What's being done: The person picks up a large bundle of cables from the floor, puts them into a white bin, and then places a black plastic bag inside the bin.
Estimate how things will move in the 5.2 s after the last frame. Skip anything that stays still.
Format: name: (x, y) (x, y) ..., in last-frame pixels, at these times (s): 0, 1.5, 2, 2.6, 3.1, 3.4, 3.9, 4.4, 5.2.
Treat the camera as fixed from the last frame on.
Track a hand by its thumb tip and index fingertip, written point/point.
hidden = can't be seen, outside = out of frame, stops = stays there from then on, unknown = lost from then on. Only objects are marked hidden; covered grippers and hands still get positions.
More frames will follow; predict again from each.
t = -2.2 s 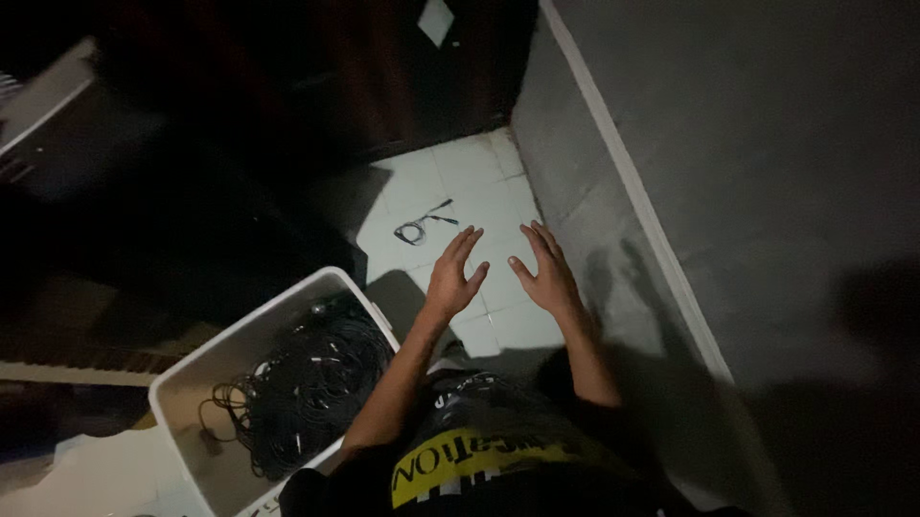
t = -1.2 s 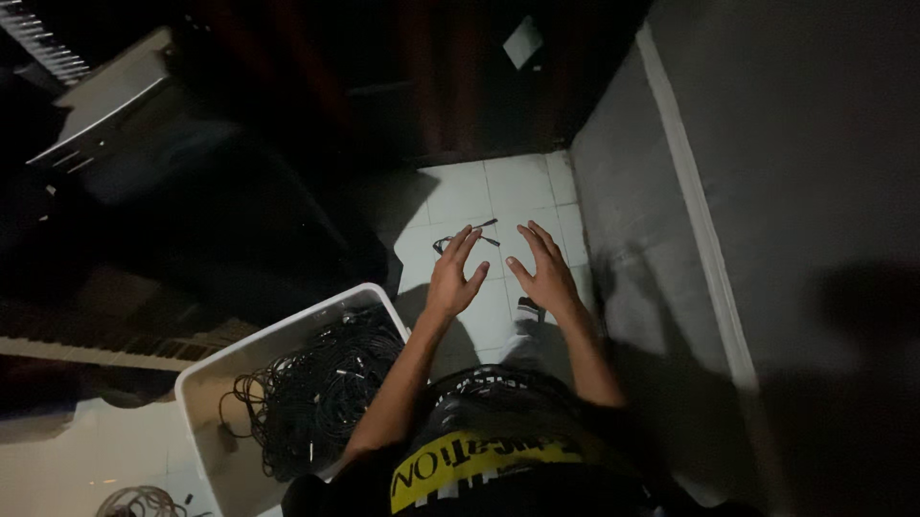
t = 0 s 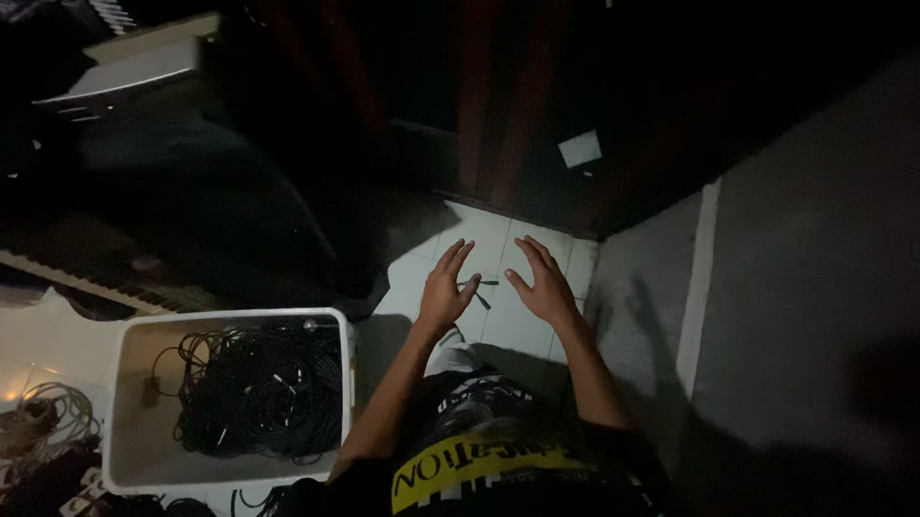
small coiled black cable: (474, 287) (474, 287) (474, 287) (474, 287) (452, 297) (460, 292) (454, 284) (443, 282) (420, 275)
left hand: (479, 278)/(472, 242) (416, 250)/(395, 232) (435, 270)/(420, 259) (458, 304)/(448, 295) (469, 321)/(462, 311) (470, 313)/(462, 302) (470, 298)/(467, 290) (439, 280)/(439, 282) (418, 282)/(418, 282)
right hand: (509, 273)/(519, 240) (425, 236)/(416, 215) (443, 258)/(440, 245) (466, 293)/(465, 284) (470, 303)/(466, 292) (469, 300)/(464, 286) (472, 291)/(460, 282) (456, 274)/(459, 274) (428, 260)/(431, 265)

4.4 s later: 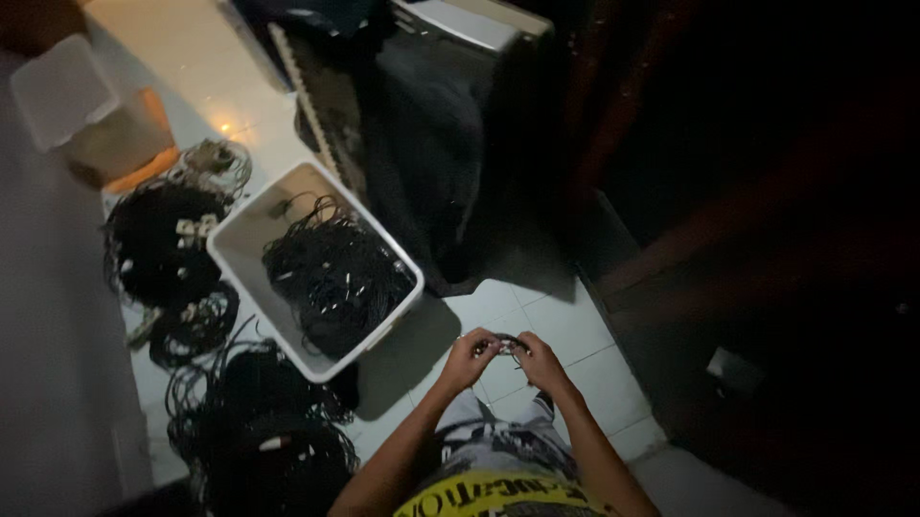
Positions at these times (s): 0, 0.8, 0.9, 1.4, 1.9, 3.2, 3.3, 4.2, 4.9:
small coiled black cable: (502, 345) (493, 324) (486, 319) (433, 309) (435, 329) (345, 416) (328, 428) (196, 481) (146, 391)
left hand: (498, 345)/(498, 345) (482, 334)/(484, 332) (470, 329)/(472, 326) (402, 327)/(401, 311) (466, 363)/(445, 340) (339, 484)/(334, 483) (309, 496)/(308, 495) (153, 514)/(171, 478) (134, 414)/(134, 403)
right hand: (516, 351)/(518, 351) (507, 321)/(505, 326) (499, 320)/(495, 320) (445, 304)/(442, 301) (442, 328)/(436, 328) (320, 423)/(318, 414) (306, 434)/(313, 428) outside/(163, 490) (113, 419)/(114, 401)

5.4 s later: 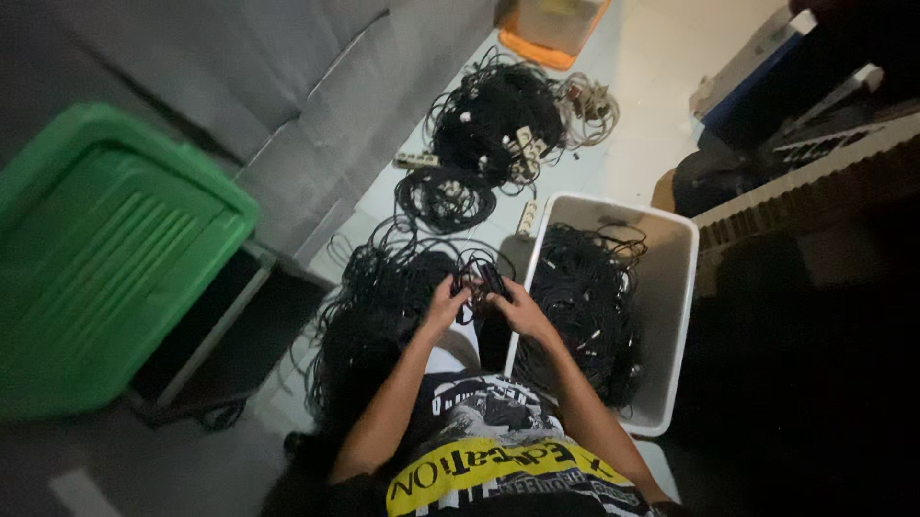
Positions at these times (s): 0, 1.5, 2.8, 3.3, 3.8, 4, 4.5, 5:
small coiled black cable: (482, 280) (565, 183) (656, 208) (640, 229) (601, 251) (587, 249) (571, 251) (566, 249)
left hand: (472, 286)/(471, 279) (549, 176)/(557, 183) (669, 189)/(666, 200) (648, 218)/(645, 229) (607, 238)/(602, 238) (595, 238)/(593, 238) (554, 241)/(580, 244) (554, 240)/(572, 246)
right hand: (489, 296)/(486, 282) (559, 200)/(582, 200) (647, 209)/(659, 228) (638, 223)/(643, 240) (596, 248)/(602, 264) (576, 246)/(576, 256) (558, 251)/(579, 265) (538, 250)/(557, 260)

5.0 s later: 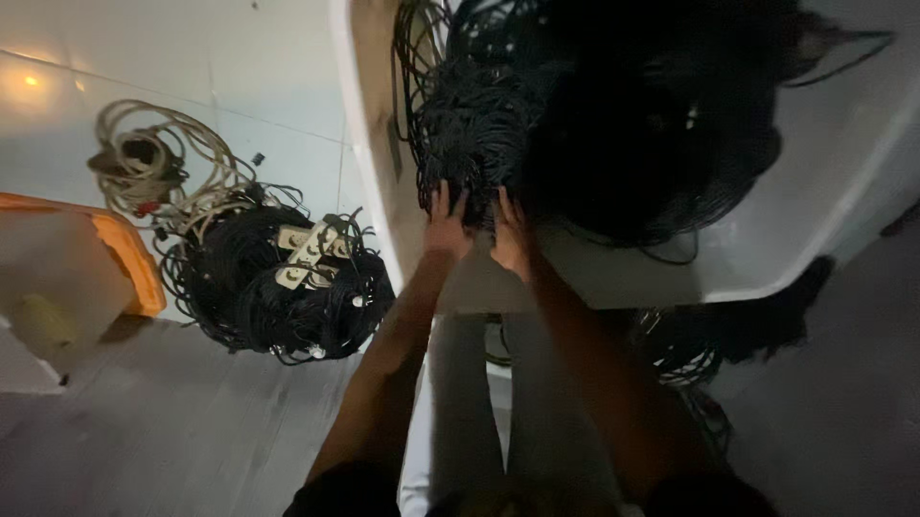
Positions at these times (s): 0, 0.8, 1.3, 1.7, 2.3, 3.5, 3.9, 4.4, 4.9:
left hand: (471, 231)/(464, 186) (571, 515)/(567, 462) outside outside outside outside outside outside outside
right hand: (495, 244)/(497, 199) outside/(739, 492) outside outside outside outside outside outside outside

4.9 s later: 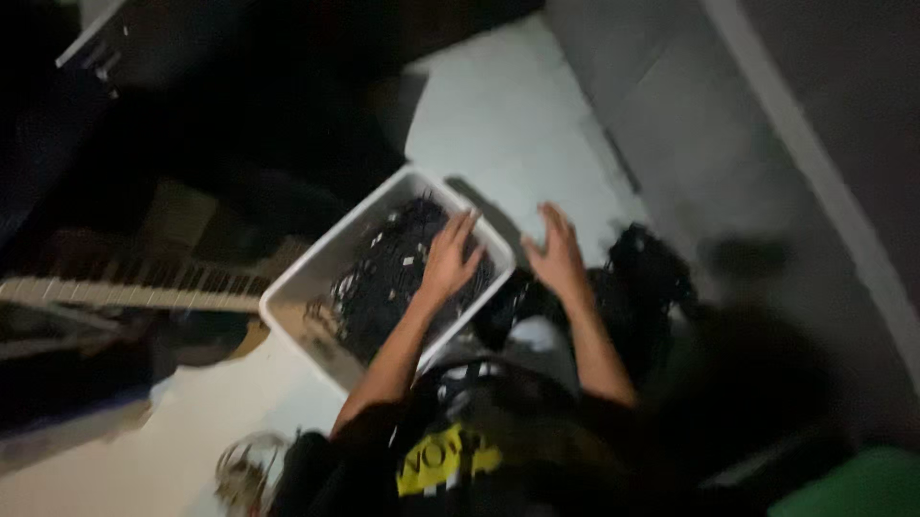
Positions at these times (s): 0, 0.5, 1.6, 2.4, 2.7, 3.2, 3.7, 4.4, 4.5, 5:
left hand: (483, 252)/(476, 217) (501, 154)/(490, 121) (625, 57)/(618, 13) outside outside outside outside outside outside (294, 5)/(259, 11)
right hand: (521, 244)/(539, 210) (539, 137)/(554, 93) (669, 35)/outside outside outside outside outside outside outside outside

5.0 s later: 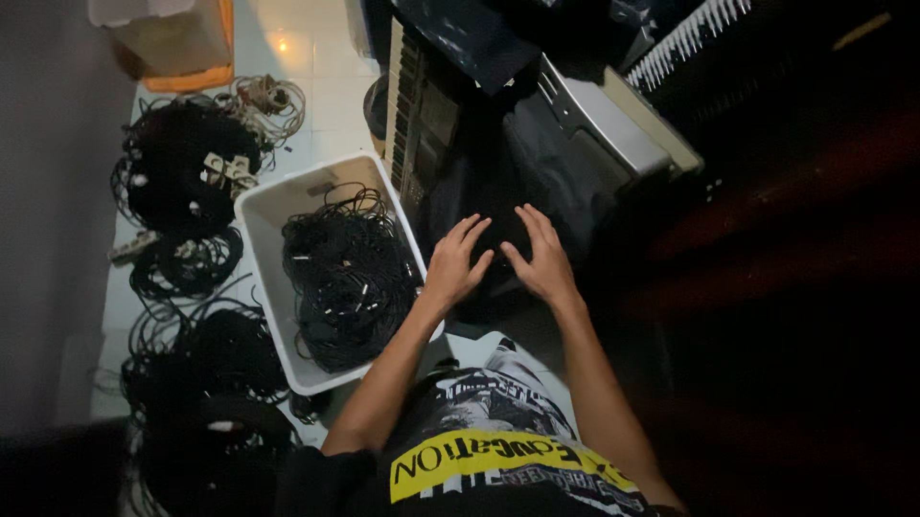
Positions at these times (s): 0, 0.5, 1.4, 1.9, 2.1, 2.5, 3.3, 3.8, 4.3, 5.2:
black plastic bag: (489, 36) (489, 36) (489, 36) (489, 36) (489, 36) outside outside outside (398, 138) (464, 284)
left hand: (491, 255)/(486, 220) (538, 228)/(531, 194) (527, 117)/(533, 76) (541, 70)/(542, 29) (548, 62)/(550, 23) (562, 50)/(562, 13) (509, 52)/(522, 9) (485, 60)/(471, 56) (404, 205)/(396, 204) (462, 347)/(440, 343)
right hand: (504, 248)/(520, 210) (547, 223)/(555, 187) (565, 103)/(582, 63) (573, 63)/(592, 18) (574, 52)/(585, 14) (570, 26)/outside (572, 35)/(593, 19) (558, 53)/(554, 28) (450, 165)/(432, 147) (504, 316)/(484, 298)

